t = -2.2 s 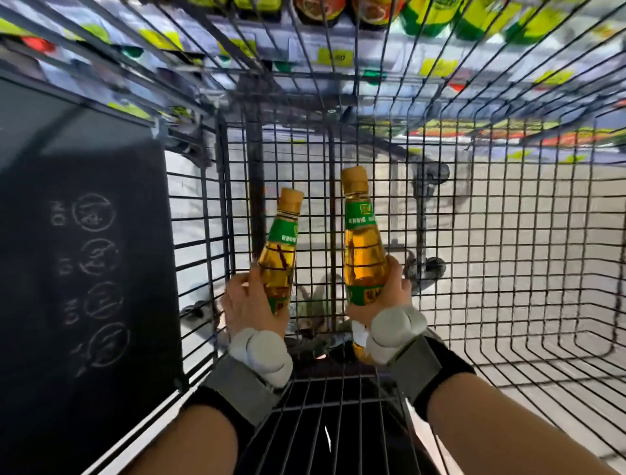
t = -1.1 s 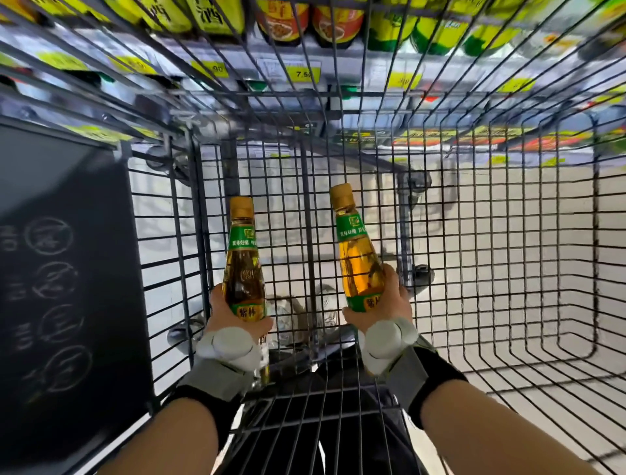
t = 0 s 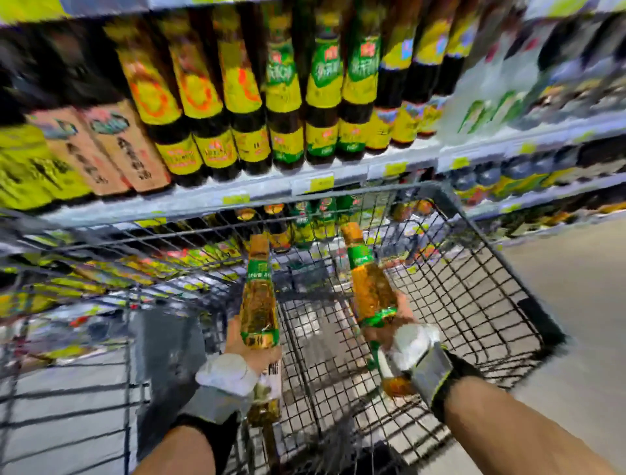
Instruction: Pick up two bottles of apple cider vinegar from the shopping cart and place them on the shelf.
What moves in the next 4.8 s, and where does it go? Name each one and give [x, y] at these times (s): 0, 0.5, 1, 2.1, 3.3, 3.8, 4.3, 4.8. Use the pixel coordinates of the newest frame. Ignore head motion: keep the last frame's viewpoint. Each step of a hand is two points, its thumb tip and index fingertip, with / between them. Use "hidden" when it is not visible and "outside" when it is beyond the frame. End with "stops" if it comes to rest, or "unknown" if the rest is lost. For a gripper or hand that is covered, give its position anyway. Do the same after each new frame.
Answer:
green-label apple cider vinegar bottle: [261, 331] [334, 257] [494, 184] outside outside outside outside outside
green-label apple cider vinegar bottle: [404, 303] [471, 253] outside outside outside outside outside outside
left hand: [282, 354]/[264, 312] [372, 286]/[329, 234] [570, 221]/[491, 162] outside outside outside outside outside

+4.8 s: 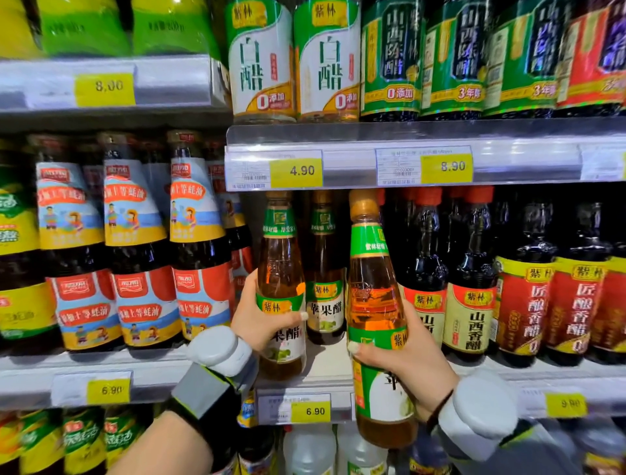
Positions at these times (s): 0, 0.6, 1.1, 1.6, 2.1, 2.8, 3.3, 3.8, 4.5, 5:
green-label apple cider vinegar bottle: [281, 294] [288, 290] [284, 288] [280, 289] [280, 286] [285, 284] [284, 340] stops
green-label apple cider vinegar bottle: [378, 323] [375, 319] [371, 317] [366, 314] [353, 312] [355, 310] [342, 304] [331, 295] [328, 293] [326, 289]
left hand: [301, 318]/[275, 268] [316, 324]/[286, 276] [306, 320]/[266, 273] [294, 322]/[260, 266] [297, 280]/[263, 235] [300, 291]/[266, 223] [332, 241]/[315, 219] [351, 248]/[319, 217] [343, 245]/[314, 210] [342, 259]/[321, 227]
right hand: [348, 361]/[363, 295] [343, 352]/[365, 291] [336, 352]/[364, 290] [330, 347]/[358, 286] [316, 346]/[350, 281] [319, 344]/[351, 280] [309, 335]/[344, 273] [300, 322]/[335, 261] [314, 315]/[347, 255] [335, 290]/[343, 244]

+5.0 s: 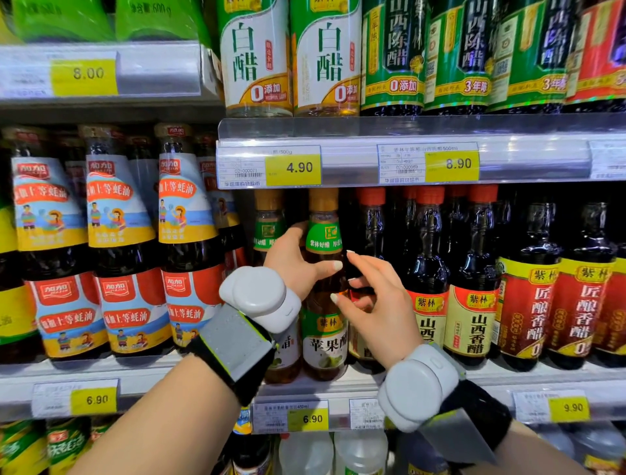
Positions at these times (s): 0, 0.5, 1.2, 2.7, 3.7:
green-label apple cider vinegar bottle: [284, 348] [284, 348] [275, 282] [275, 290] [274, 290]
left hand: [341, 260]/[319, 227] [334, 259]/[308, 216] [294, 250]/[252, 218] [295, 318]/[258, 238] [290, 307]/[249, 247]
right hand: [333, 293]/[342, 245] [331, 292]/[333, 243] [325, 264]/[332, 221] [309, 304]/[337, 226] [334, 310]/[335, 260]

